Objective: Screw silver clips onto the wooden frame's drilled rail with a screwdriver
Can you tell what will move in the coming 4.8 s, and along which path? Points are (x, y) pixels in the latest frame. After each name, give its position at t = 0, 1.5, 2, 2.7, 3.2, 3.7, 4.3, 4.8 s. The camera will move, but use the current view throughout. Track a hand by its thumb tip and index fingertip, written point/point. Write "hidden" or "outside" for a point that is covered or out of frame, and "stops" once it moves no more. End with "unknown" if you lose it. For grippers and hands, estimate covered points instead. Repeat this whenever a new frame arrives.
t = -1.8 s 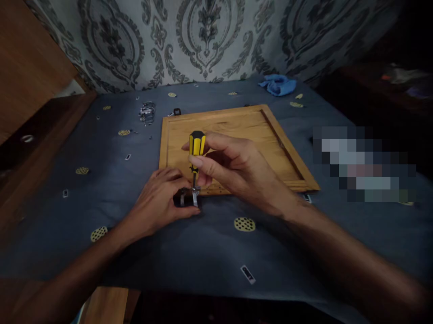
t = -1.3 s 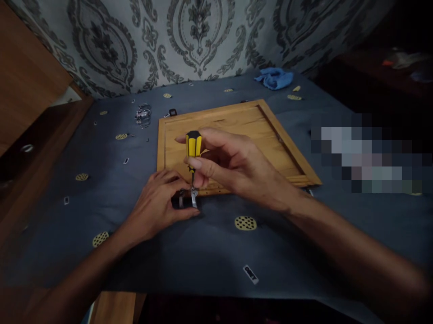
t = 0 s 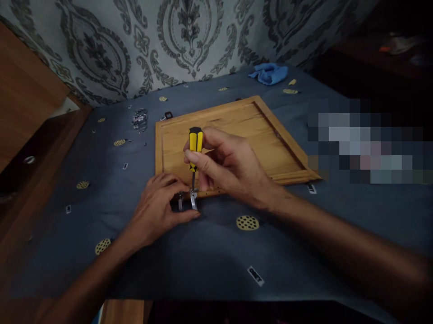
yellow and black screwdriver: (195, 150) (174, 157) (177, 155) (184, 147) (181, 154) (185, 148) (181, 157) (180, 162)
right hand: (176, 155)/(197, 161) (158, 172)/(184, 163) (167, 168)/(187, 159) (168, 155)/(190, 148) (166, 162)/(186, 158) (169, 156)/(191, 149) (167, 165)/(189, 161) (166, 172)/(190, 165)

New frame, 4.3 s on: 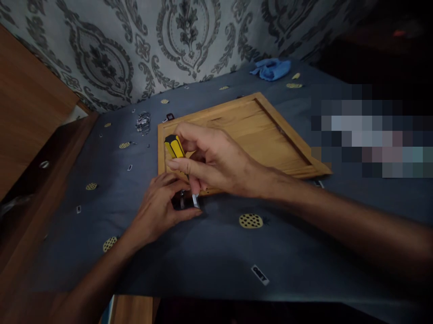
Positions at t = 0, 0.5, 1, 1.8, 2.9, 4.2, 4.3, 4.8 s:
right hand: (165, 164)/(187, 158) (165, 170)/(187, 163) (168, 165)/(189, 159) (171, 167)/(194, 162) (166, 164)/(188, 161) (168, 154)/(193, 158) (167, 154)/(193, 156) (166, 169)/(194, 155)

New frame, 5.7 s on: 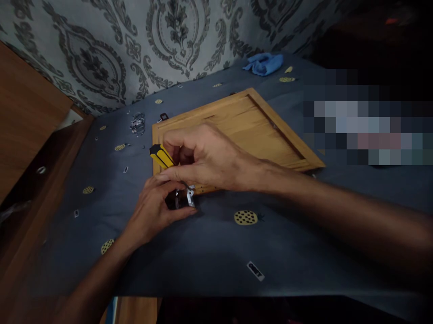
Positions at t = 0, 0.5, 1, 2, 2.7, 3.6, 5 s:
yellow and black screwdriver: (166, 163) (173, 149) (173, 153) (184, 166) (177, 166) (174, 140) (173, 164)
right hand: (155, 173)/(179, 163) (156, 158)/(176, 154) (158, 161)/(184, 156) (171, 186)/(201, 169) (174, 180)/(196, 172) (142, 146)/(181, 140) (161, 176)/(187, 168)

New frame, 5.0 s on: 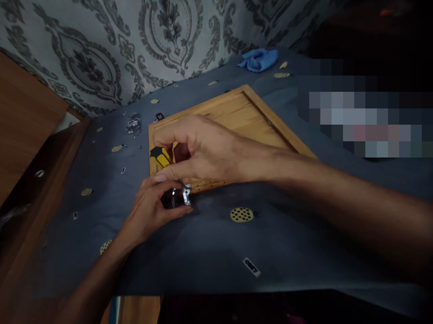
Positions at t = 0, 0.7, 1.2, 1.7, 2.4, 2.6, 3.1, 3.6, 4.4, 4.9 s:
yellow and black screwdriver: (166, 163) (167, 149) (164, 158) (165, 155) (166, 150) (167, 150) (164, 159) (164, 161) (167, 147) (167, 152)
right hand: (154, 175)/(179, 167) (148, 154)/(176, 151) (151, 166)/(175, 159) unknown

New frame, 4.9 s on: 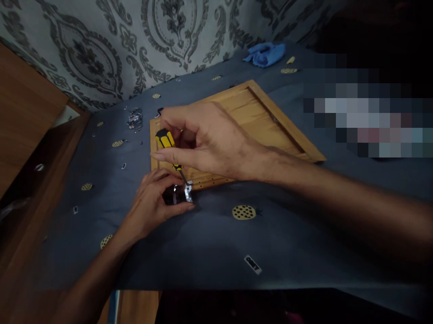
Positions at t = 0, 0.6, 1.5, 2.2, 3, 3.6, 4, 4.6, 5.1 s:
yellow and black screwdriver: (170, 147) (169, 155) (171, 157) (171, 156) (171, 157) (172, 152) (171, 148) (170, 151) (170, 153)
right hand: (152, 154)/(172, 148) (161, 165)/(183, 157) (165, 169)/(178, 172) (158, 168)/(181, 164) (160, 169)/(183, 167) (153, 163)/(188, 152) (154, 155)/(189, 147) (147, 163)/(175, 157) (152, 163)/(189, 153)

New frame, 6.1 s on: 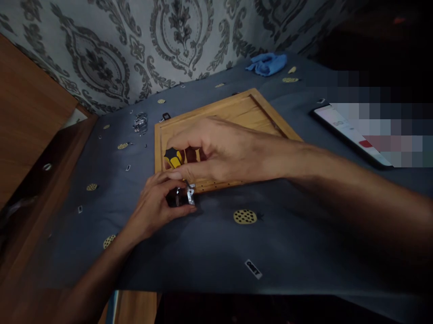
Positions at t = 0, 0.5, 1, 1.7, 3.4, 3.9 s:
right hand: (170, 172)/(189, 175) (158, 176)/(190, 167) (170, 176)/(187, 180) (166, 177)/(192, 172) (164, 177)/(197, 165) (163, 178)/(196, 167)

